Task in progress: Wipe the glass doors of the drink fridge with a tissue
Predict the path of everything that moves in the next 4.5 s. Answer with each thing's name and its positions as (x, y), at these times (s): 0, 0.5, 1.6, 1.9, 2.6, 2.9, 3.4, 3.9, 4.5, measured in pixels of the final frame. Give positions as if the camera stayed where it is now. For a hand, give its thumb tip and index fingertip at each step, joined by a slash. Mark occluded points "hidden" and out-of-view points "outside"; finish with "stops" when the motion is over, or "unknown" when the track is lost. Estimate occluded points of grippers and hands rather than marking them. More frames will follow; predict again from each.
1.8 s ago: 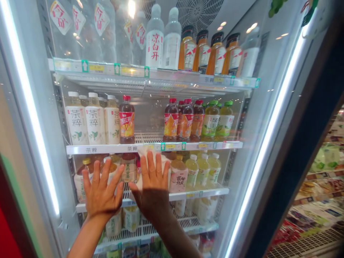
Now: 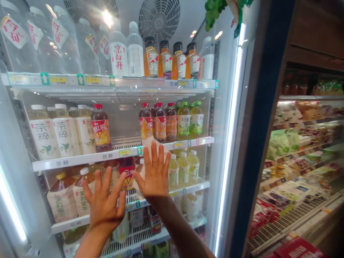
white paper tissue: (152, 156) (172, 141) (187, 156) (182, 182) (196, 179) (211, 157) (196, 142) (177, 122) (97, 113)
left hand: (122, 189)/(122, 175) (159, 171)/(165, 155) (163, 169)/(166, 153) (164, 169)/(167, 152) (167, 170)/(170, 153) (167, 171)/(169, 153) (167, 170)/(171, 154) (140, 174)/(139, 153) (64, 165)/(48, 143)
right hand: (134, 171)/(146, 150) (156, 157)/(165, 140) (173, 169)/(184, 153) (173, 181)/(184, 165) (186, 184)/(199, 170) (199, 164)/(215, 151) (199, 167)/(215, 156) (159, 142)/(175, 119) (74, 149)/(75, 112)

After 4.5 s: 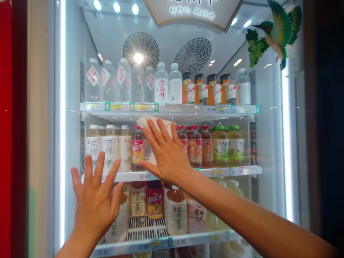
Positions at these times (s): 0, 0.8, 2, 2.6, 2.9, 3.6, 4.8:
white paper tissue: (157, 135) (87, 181) (167, 105) (219, 78) (233, 128) (269, 96) (266, 86)
left hand: (122, 183)/(120, 161) (79, 201)/(65, 179) (152, 161)/(153, 136) (199, 156)/(204, 129) (218, 156)/(223, 128) (244, 151)/(257, 123) (236, 146)/(242, 121)
right hand: (135, 168)/(139, 133) (84, 221)/(66, 189) (157, 133)/(156, 98) (197, 110)/(210, 76) (214, 153)/(230, 122) (242, 119)/(265, 90) (231, 112)/(257, 83)

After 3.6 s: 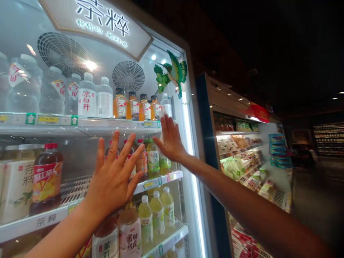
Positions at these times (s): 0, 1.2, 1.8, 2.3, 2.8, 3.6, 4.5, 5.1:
white paper tissue: (166, 120) (163, 113) (88, 103) (39, 119) (55, 205) (132, 235) (157, 205) (127, 248)
left hand: (142, 172)/(145, 145) (140, 166)/(142, 142) (38, 165)/(29, 129) outside outside outside/(99, 244) outside/(100, 244) outside
right hand: (153, 138)/(163, 115) (144, 132)/(158, 110) (63, 138)/(73, 103) (0, 162)/(24, 116) outside/(32, 207) outside/(128, 234) (135, 238)/(151, 206) outside/(119, 248)

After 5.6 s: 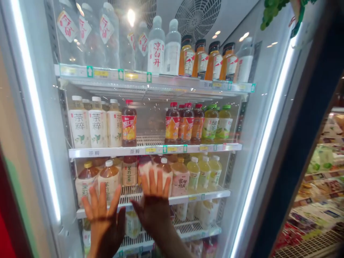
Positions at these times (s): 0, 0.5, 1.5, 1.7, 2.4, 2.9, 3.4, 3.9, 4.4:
white paper tissue: (154, 176) (107, 185) (112, 168) (134, 169) (166, 168) (171, 164) (163, 198) (148, 205) (122, 204)
left hand: (119, 205)/(119, 189) (100, 234)/(90, 200) (144, 187)/(145, 159) (154, 206)/(157, 176) (178, 202)/(186, 177) (183, 200)/(190, 174) (167, 222)/(178, 203) (159, 232)/(164, 208) (145, 222)/(142, 202)
right hand: (131, 199)/(142, 175) (94, 200)/(97, 175) (187, 189)/(198, 172) (188, 186)/(198, 171) (187, 188)/(192, 173) (190, 188)/(197, 173) (191, 188)/(201, 173) (190, 187)/(199, 174) (188, 190)/(198, 174)

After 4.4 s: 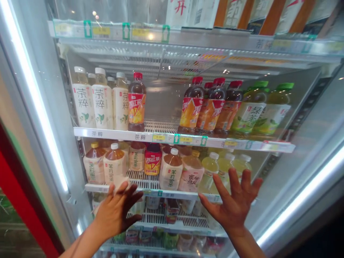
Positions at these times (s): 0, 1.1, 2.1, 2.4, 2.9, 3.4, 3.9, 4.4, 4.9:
white paper tissue: (121, 188) (189, 202) (230, 178) (292, 68) (267, 66) (236, 68) (158, 51) (82, 78) (69, 98)
left hand: (143, 211)/(142, 190) (196, 185)/(216, 154) (222, 216)/(256, 192) (296, 145)/outside (262, 155)/(317, 102) (230, 149)/(287, 91) (177, 128)/(193, 69) (134, 130)/(113, 79) (122, 139)/(94, 94)
right hand: (198, 190)/(216, 176) (201, 189)/(211, 173) (232, 185)/(262, 169) (237, 185)/(264, 169) (238, 185)/(265, 170) (235, 184)/(267, 171) (197, 143)/(221, 110) (185, 132)/(207, 98) unknown

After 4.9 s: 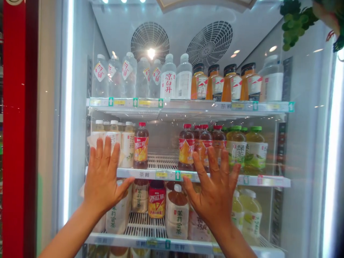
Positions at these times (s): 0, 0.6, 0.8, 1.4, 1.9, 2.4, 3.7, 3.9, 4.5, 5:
white paper tissue: (102, 153) (124, 176) (136, 143) (188, 165) (203, 178) (256, 248) outside outside outside outside
left hand: (134, 181)/(118, 149) (157, 199)/(144, 164) (166, 177)/(155, 141) (219, 224)/(206, 168) (185, 254)/(188, 209) outside outside outside outside outside

